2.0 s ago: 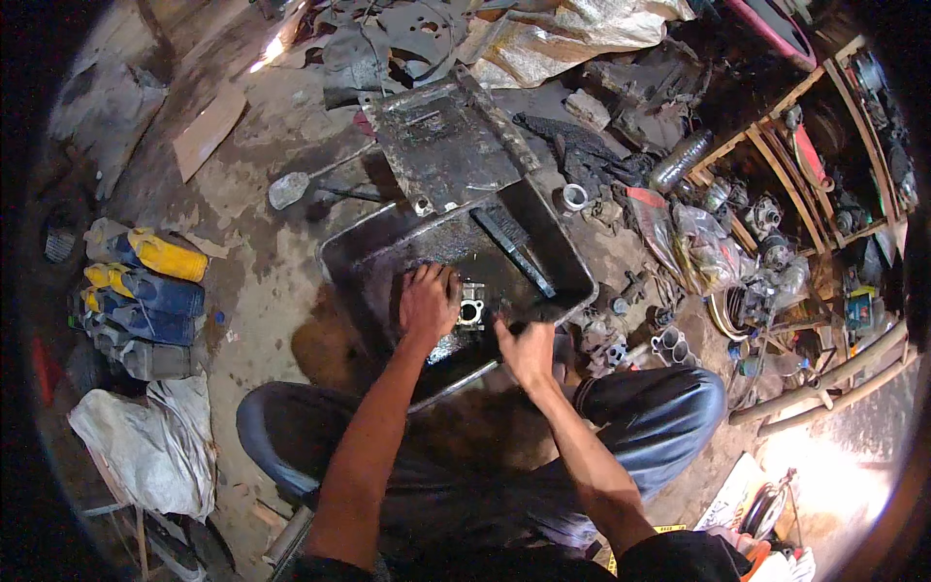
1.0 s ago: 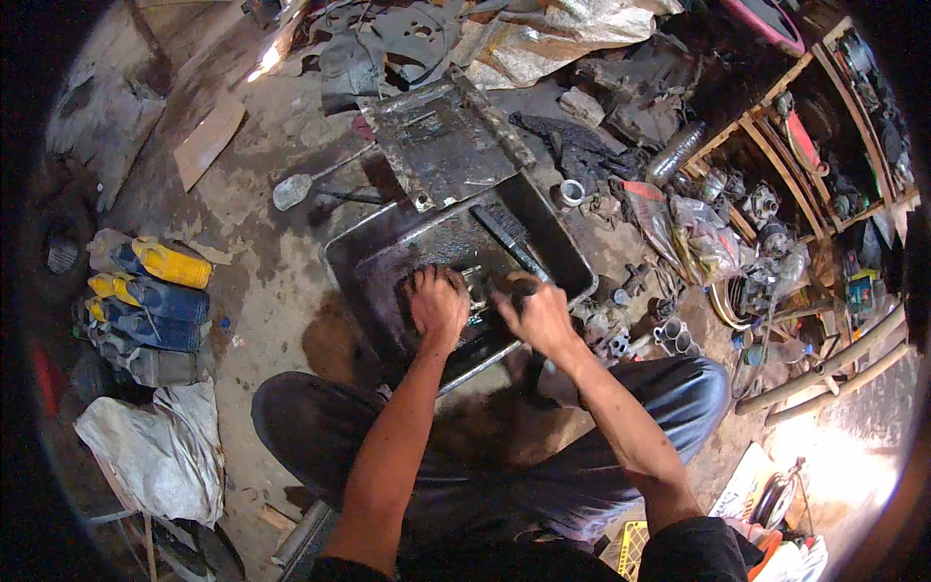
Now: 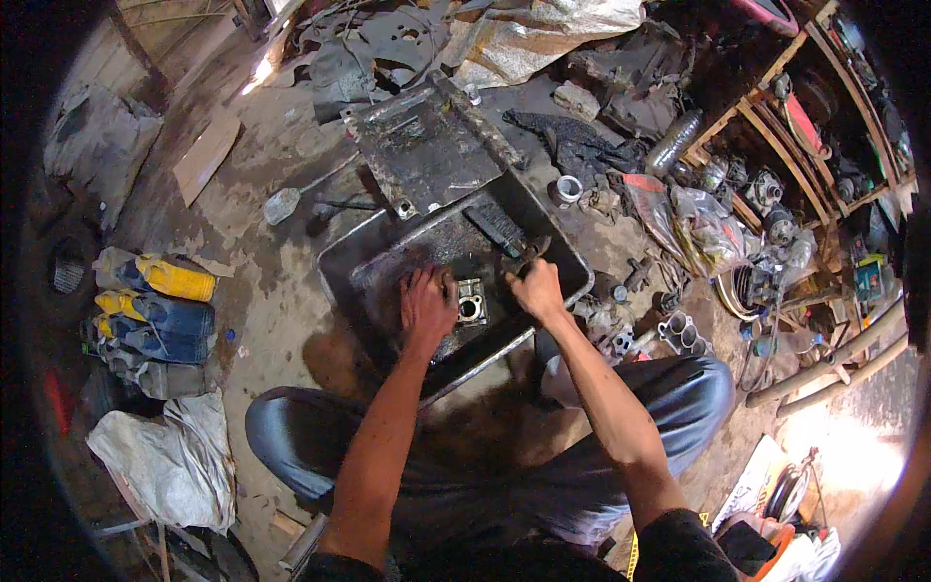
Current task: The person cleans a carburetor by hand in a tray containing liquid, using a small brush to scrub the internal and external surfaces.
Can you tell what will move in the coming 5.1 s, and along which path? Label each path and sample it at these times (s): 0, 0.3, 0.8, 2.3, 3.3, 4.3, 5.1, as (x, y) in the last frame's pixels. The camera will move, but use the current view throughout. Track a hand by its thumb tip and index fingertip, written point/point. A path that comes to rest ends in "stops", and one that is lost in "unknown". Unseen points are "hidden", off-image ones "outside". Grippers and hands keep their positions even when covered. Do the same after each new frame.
metal carburetor body: (465, 301) (434, 288) (463, 295) (472, 287) (471, 294) (471, 294) (449, 291)
small dark cleaning brush: (527, 258) (499, 259) (516, 279) (510, 245) (537, 260) (518, 297) (503, 251)
left hand: (448, 283)/(441, 271) (404, 277)/(397, 270) (447, 275)/(441, 265) (471, 260)/(465, 256) (460, 267)/(458, 260) (459, 264)/(456, 256) (444, 292)/(437, 273)
right hand: (506, 277)/(517, 267) (488, 279)/(500, 267) (498, 292)/(508, 283) (499, 275)/(506, 260) (504, 277)/(516, 269) (503, 302)/(506, 284) (489, 270)/(496, 257)

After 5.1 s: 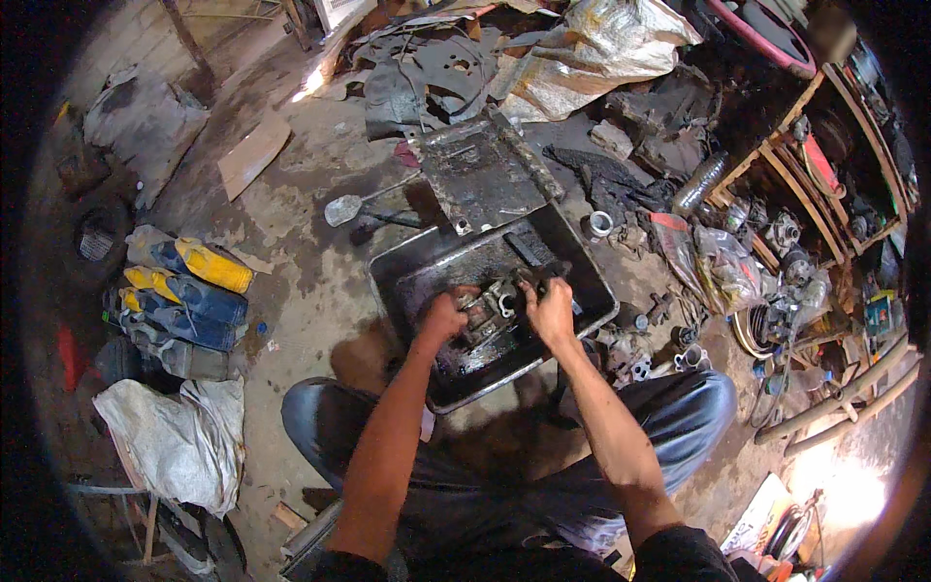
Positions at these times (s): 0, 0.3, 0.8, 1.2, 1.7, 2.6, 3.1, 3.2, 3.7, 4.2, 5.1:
metal carburetor body: (486, 310) (496, 309) (513, 308) (515, 309) (518, 308) (519, 309) (519, 309) (519, 304) (519, 301) (518, 300) (517, 309)
small dark cleaning brush: (541, 275) (498, 345) (514, 336) (573, 303) (525, 338) (545, 312) (532, 308) (512, 345) (525, 340) (517, 328) (549, 283)
left hand: (482, 310)/(476, 292) (481, 306)/(479, 296) (501, 320)/(500, 300) (498, 310)/(498, 282) (505, 308)/(510, 276) (511, 351)/(518, 281) (512, 350)/(517, 278) (505, 346)/(516, 276) (511, 346)/(516, 272) (512, 343)/(514, 270) (515, 352)/(517, 280)
right hand: (527, 291)/(534, 281) (512, 355)/(509, 322) (525, 349)/(519, 323) (549, 314)/(553, 302) (533, 346)/(538, 325) (545, 328)/(551, 306) (542, 321)/(544, 299) (520, 354)/(518, 332) (532, 343)/(530, 320) (529, 341)/(526, 317) (529, 313)/(540, 302)

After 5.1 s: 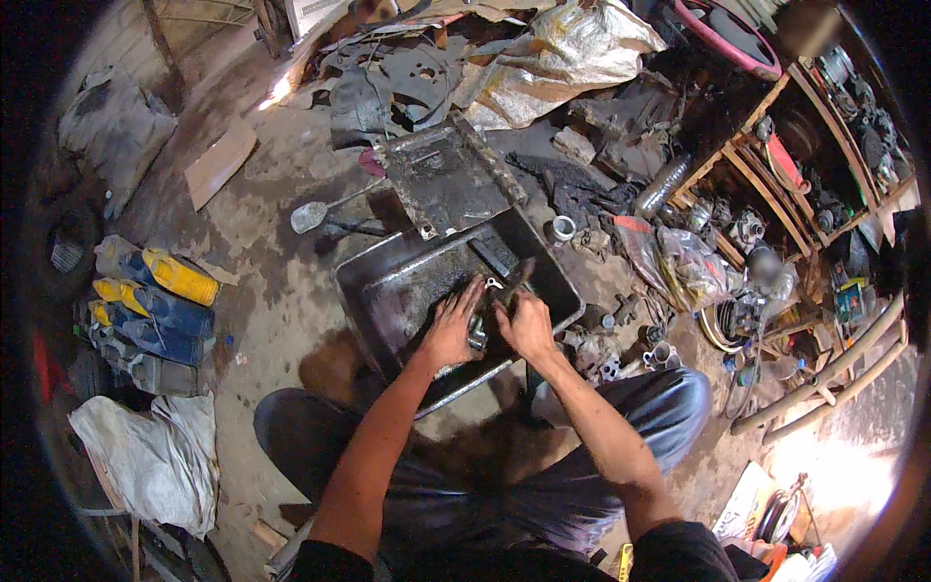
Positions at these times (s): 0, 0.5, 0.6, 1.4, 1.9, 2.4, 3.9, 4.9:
small dark cleaning brush: (514, 284) (527, 283) (501, 312) (489, 317) (486, 337) (481, 349) (508, 289) (480, 321)
left hand: (481, 355)/(481, 282) (480, 350)/(481, 278) (481, 350)/(483, 279) (480, 349)/(481, 280) (479, 350)/(482, 279) (476, 351)/(481, 280) (485, 339)/(474, 276) (465, 339)/(469, 284)
right hand: (495, 315)/(505, 303) (507, 305)/(517, 295) (492, 331)/(500, 318) (488, 333)/(493, 320) (488, 345)/(490, 332) (493, 356)/(489, 335) (489, 309)/(504, 303) (486, 325)/(493, 312)

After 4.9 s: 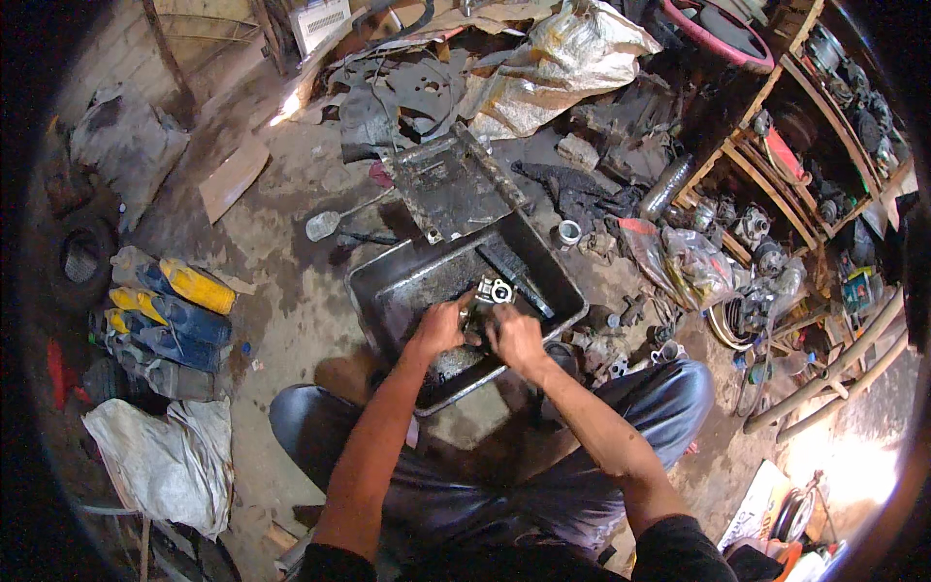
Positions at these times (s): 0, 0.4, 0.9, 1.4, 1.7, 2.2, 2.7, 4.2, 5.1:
small dark cleaning brush: (484, 323) (490, 296) (495, 304) (478, 328) (505, 309) (500, 306) (535, 284) (518, 304) (486, 312)
left hand: (472, 342)/(474, 289) (472, 345)/(468, 288) (472, 346)/(473, 287) (471, 345)/(470, 287) (473, 347)/(470, 291) (475, 345)/(472, 288) (475, 346)/(470, 290) (477, 349)/(471, 307) (472, 346)/(451, 299)
right hand: (490, 327)/(497, 315) (487, 308)/(500, 301) (493, 326)/(502, 312) (480, 344)/(492, 332) (495, 331)/(505, 323) (497, 314)/(508, 306) (526, 300)/(533, 283) (505, 324)/(518, 315) (490, 328)/(493, 317)

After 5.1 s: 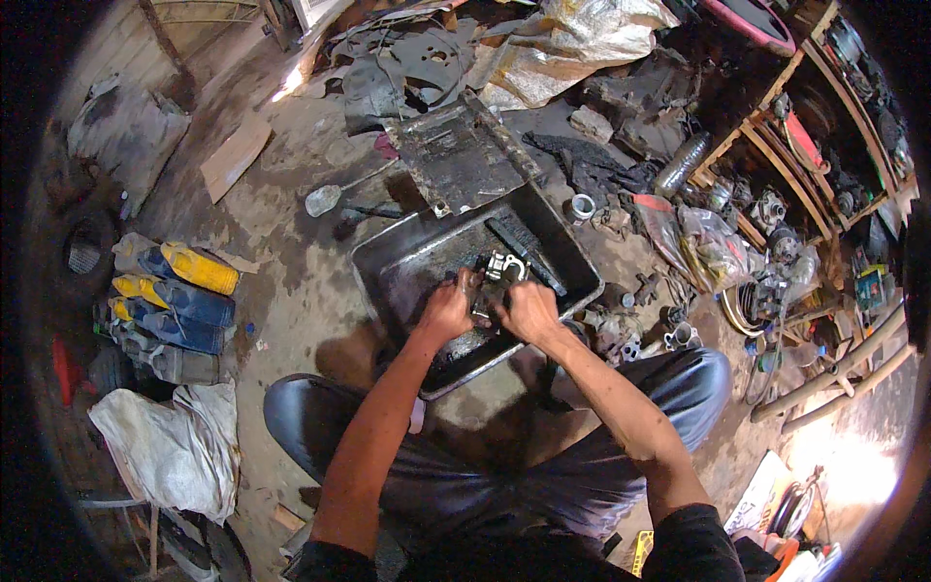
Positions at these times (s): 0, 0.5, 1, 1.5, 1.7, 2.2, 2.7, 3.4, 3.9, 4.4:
small dark cleaning brush: (499, 290) (513, 288) (494, 296) (486, 312) (509, 291) (505, 283) (538, 266) (552, 263) (547, 273) (540, 286)
left hand: (483, 324)/(463, 274) (489, 322)/(479, 269) (472, 310)/(464, 268) (482, 317)/(462, 270) (488, 318)/(467, 270) (486, 321)/(465, 274) (502, 324)/(465, 278) (503, 318)/(474, 283) (508, 314)/(480, 280) (504, 316)/(483, 282)
right hand: (503, 306)/(506, 294) (506, 295)/(514, 284) (510, 315)/(505, 298) (500, 328)/(495, 310) (505, 293)/(511, 282) (492, 288)/(508, 287) (515, 292)/(530, 281) (525, 284)/(541, 284) (531, 285)/(544, 288) (527, 300)/(538, 287)

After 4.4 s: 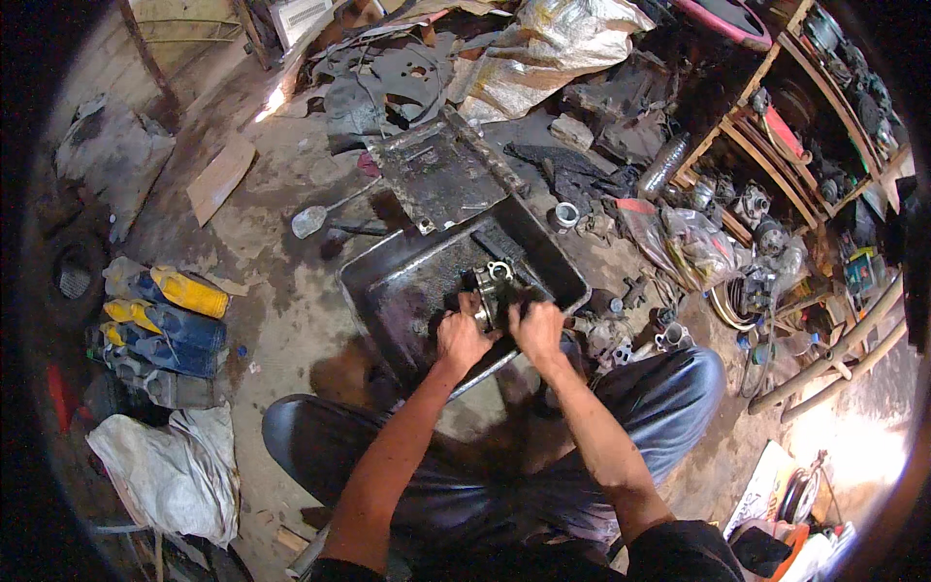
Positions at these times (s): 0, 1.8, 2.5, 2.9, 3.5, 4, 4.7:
metal carburetor body: (492, 295) (485, 291) (497, 293) (504, 298) (460, 308) stops
small dark cleaning brush: (525, 297) (498, 303) (558, 248) (543, 224) (534, 262) (491, 255) (505, 264)
left hand: (492, 329)/(469, 296) (492, 333)/(458, 297) (499, 310)/(466, 274) (503, 322)/(498, 266) (447, 308)/(436, 293) (446, 302)/(437, 291) (443, 301)/(437, 292)
right hand: (514, 311)/(524, 298) (491, 319)/(503, 306) (552, 274)/(565, 259) (543, 252)/(555, 238) (538, 286)/(549, 270) (481, 299)/(489, 284) (475, 298)/(487, 289)

